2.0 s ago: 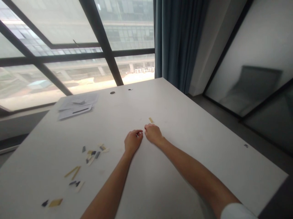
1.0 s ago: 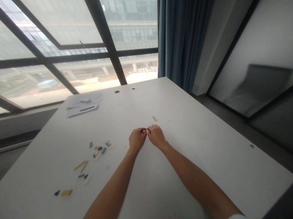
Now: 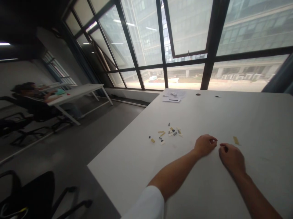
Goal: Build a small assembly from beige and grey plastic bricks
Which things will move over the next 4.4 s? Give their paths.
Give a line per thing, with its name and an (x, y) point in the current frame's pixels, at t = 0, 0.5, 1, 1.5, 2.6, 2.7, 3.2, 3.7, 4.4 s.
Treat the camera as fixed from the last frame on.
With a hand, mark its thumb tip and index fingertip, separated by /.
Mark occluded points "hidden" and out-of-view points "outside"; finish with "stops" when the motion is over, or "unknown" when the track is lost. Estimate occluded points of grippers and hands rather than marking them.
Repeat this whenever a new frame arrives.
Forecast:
long thin beige brick: (162, 134) (162, 134) (162, 134) (162, 134) (162, 134) (162, 134) (163, 134) (164, 134) (210, 138)
left hand: (216, 143)/(218, 141) (219, 144)/(220, 143) (220, 146)/(220, 144) (220, 146)/(220, 144) (208, 133)/(210, 133) (197, 128)/(198, 128) (163, 134)/(161, 132) (162, 136)/(162, 135) (207, 139)/(207, 138)
right hand: (222, 147)/(220, 146) (222, 148)/(220, 146) (223, 147)/(220, 146) (222, 147)/(221, 147) (223, 147)/(220, 146) (223, 147)/(221, 146) (223, 147)/(220, 146) (223, 147)/(220, 145) (221, 143)/(217, 138)

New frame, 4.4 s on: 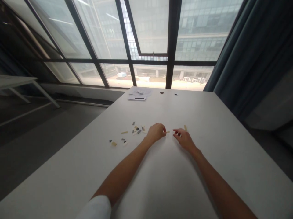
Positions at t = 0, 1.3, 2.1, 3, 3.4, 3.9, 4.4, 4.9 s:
long thin beige brick: (168, 132) (185, 132) stops
left hand: (165, 133)/(165, 133) (183, 133)/(183, 133) (181, 132)/(181, 132) stops
right hand: (175, 134)/(173, 131) (188, 133)/(187, 133) stops

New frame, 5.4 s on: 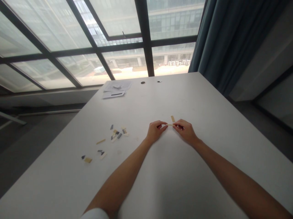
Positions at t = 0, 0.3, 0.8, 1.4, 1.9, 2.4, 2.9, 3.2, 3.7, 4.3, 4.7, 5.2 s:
long thin beige brick: (170, 125) (170, 125) (170, 125) (170, 125) (170, 124) (169, 123) (179, 118) (179, 120) (178, 120) (178, 120) (175, 121) (175, 121)
left hand: (168, 126)/(167, 125) (167, 125)/(167, 125) (167, 125)/(166, 124) (167, 125)/(166, 124) (167, 125)/(166, 124) (166, 124)/(165, 124) (165, 124)/(165, 124) (165, 125)/(165, 126) (172, 122)/(171, 122) (174, 124)/(174, 120) (174, 123)/(173, 122) (173, 124)/(172, 124)
right hand: (174, 126)/(173, 126) (173, 126)/(172, 126) (173, 126)/(172, 126) (174, 126)/(173, 127) (174, 126)/(173, 126) (174, 125)/(173, 125) (181, 120)/(181, 121) (179, 122)/(180, 123) (180, 122)/(179, 121) (180, 122)/(178, 121) (177, 123)/(175, 122) (177, 123)/(176, 122)

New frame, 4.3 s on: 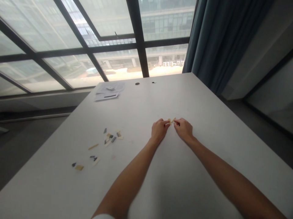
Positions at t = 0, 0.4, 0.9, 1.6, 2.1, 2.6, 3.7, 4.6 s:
left hand: (169, 125)/(170, 121) (169, 124)/(169, 123) (168, 125)/(168, 125) (169, 125)/(168, 124) (169, 125)/(167, 124) (167, 125)/(168, 124) (161, 121)/(164, 121) (161, 122)/(165, 122)
right hand: (175, 123)/(174, 122) (173, 123)/(170, 123) (172, 124)/(171, 123) (173, 124)/(171, 123) (172, 124)/(171, 123) (175, 123)/(172, 122) (181, 121)/(177, 121) (181, 121)/(177, 122)

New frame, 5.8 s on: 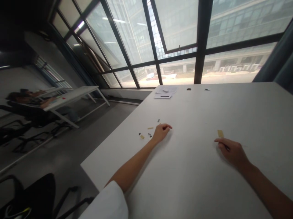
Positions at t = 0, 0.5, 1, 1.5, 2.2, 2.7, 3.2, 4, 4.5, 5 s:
long thin beige brick: (151, 128) (150, 128) (150, 128) (188, 131) (214, 134) stops
left hand: (168, 128)/(172, 129) (147, 128)/(147, 127) (148, 129)/(149, 130) (182, 132)/(183, 131) (208, 133)/(209, 133) (209, 134)/(210, 131) stops
right hand: (220, 143)/(215, 142) (220, 143)/(215, 142) (220, 143)/(215, 142) (218, 141)/(212, 139) (217, 136)/(215, 135) stops

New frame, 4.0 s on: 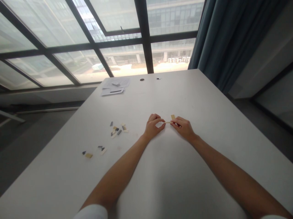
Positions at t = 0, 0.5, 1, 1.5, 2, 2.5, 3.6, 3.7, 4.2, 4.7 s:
long thin beige brick: (168, 122) (168, 123) (168, 122) (168, 122) (167, 124) (167, 123) (167, 121) (168, 120) (178, 113) (179, 114)
right hand: (171, 123)/(170, 123) (171, 123)/(170, 124) (171, 124)/(170, 124) (170, 125)/(170, 125) (169, 127)/(170, 129) (169, 128)/(169, 129) (171, 124)/(170, 125) (171, 123)/(171, 124) (179, 116)/(179, 117) (180, 116)/(181, 118)

